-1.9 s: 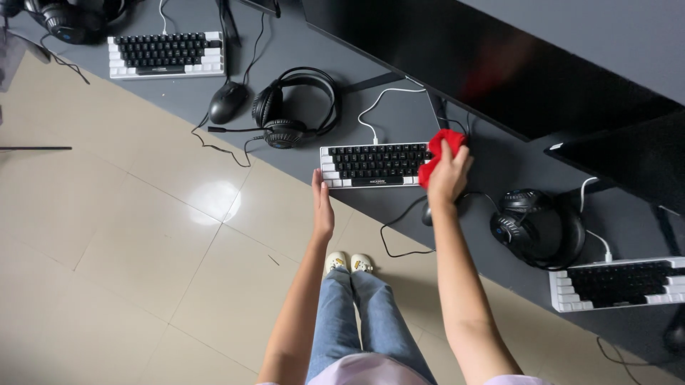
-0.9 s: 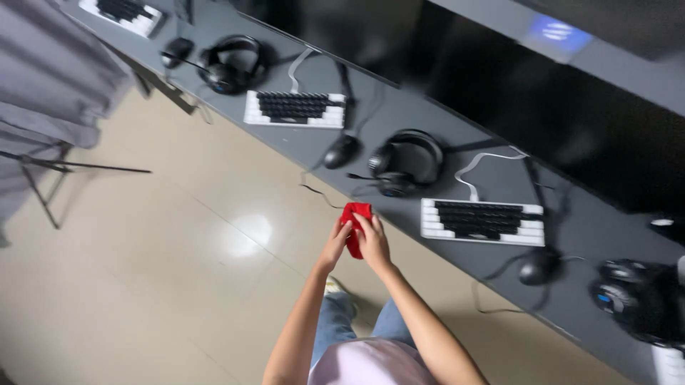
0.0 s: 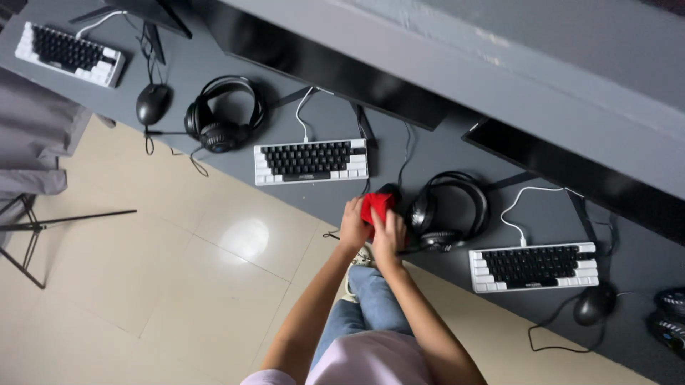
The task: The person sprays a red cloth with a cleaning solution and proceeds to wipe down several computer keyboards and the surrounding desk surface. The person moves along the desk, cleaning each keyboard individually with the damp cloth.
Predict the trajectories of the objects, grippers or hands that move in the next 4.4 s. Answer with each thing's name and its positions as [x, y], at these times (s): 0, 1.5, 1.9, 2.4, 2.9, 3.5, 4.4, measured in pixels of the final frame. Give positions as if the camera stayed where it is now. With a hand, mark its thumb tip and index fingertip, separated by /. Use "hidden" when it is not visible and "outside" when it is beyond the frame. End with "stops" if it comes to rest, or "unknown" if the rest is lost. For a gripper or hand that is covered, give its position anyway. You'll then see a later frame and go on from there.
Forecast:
red cloth: [375, 209] [370, 217] [369, 229] [368, 173] [367, 151] [339, 140] [260, 155]
left hand: [371, 221]/[367, 196] [356, 222]/[373, 184] [344, 239]/[377, 193] [316, 182]/[303, 145] [290, 184]/[270, 144] [285, 178]/[270, 145] [269, 182]/[238, 147]
right hand: [378, 223]/[376, 204] [355, 222]/[352, 209] [356, 234]/[346, 224] [365, 177]/[368, 161] [360, 152]/[359, 143] [333, 144]/[335, 142] [264, 165]/[263, 155]

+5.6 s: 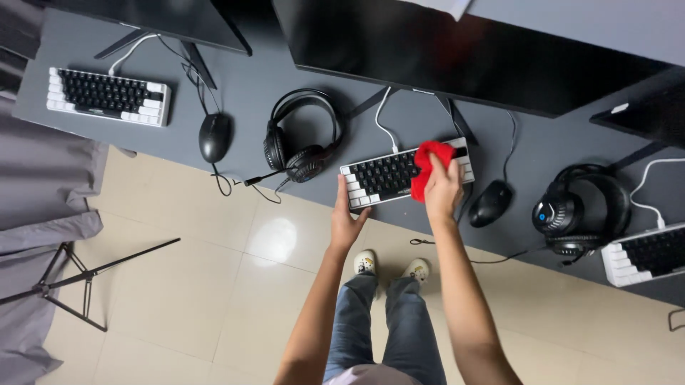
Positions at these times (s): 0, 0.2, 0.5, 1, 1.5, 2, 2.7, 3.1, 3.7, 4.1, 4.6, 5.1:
red cloth: [430, 167] [373, 170] [411, 172] [427, 165] [315, 227] [200, 177] [199, 113] [209, 115] [215, 109] [223, 153] [194, 149] [125, 87]
black wired mouse: [215, 137] [215, 137] [215, 137] [215, 137] [215, 137] [215, 137] [225, 139] [221, 135] [219, 131] [224, 119] stops
left hand: [369, 208]/[339, 174] [372, 208]/[338, 173] [369, 213]/[340, 179] [372, 213]/[340, 181] [309, 235]/[294, 205] [199, 171]/[177, 152] [222, 154]/[203, 130] [216, 151]/[197, 126] [212, 150]/[184, 118] [203, 164]/[192, 120] [182, 158]/[159, 116] [47, 100]/[5, 81]
right hand: [426, 169]/[423, 155] [373, 189]/[374, 174] [418, 178]/[411, 164] [427, 181]/[422, 164] [314, 224]/[305, 209] [205, 178]/[201, 160] [197, 123]/[188, 113] [208, 124]/[201, 120] [215, 121]/[207, 113] [216, 166]/[208, 157] [202, 155]/[189, 141] [118, 87]/[118, 69]

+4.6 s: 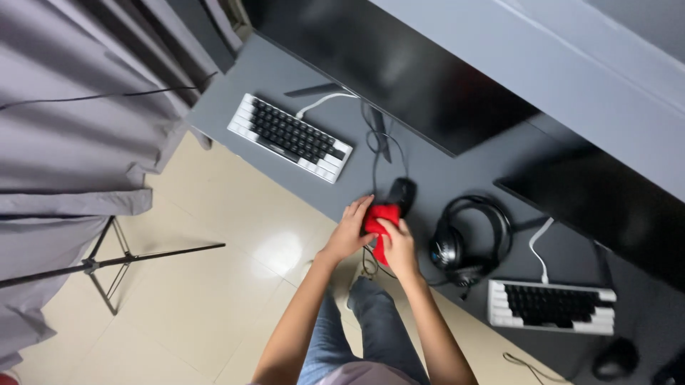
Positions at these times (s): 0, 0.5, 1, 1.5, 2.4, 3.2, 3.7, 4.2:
red cloth: [381, 228] [329, 146] [277, 128] [242, 96] [317, 141] [332, 157] [320, 165] [266, 249]
left hand: [374, 237]/[373, 195] [256, 135]/[228, 109] [218, 113]/[215, 103] [207, 114]/[216, 107] [254, 133]/[239, 113] [268, 145]/[243, 114] [272, 147]/[243, 117] [248, 243]/[263, 232]
right hand: [386, 235]/[380, 219] [322, 143]/[330, 128] [279, 134]/[276, 116] [239, 95]/[238, 79] [319, 143]/[322, 129] [328, 163]/[331, 145] [317, 173]/[320, 156] [265, 234]/[262, 220]

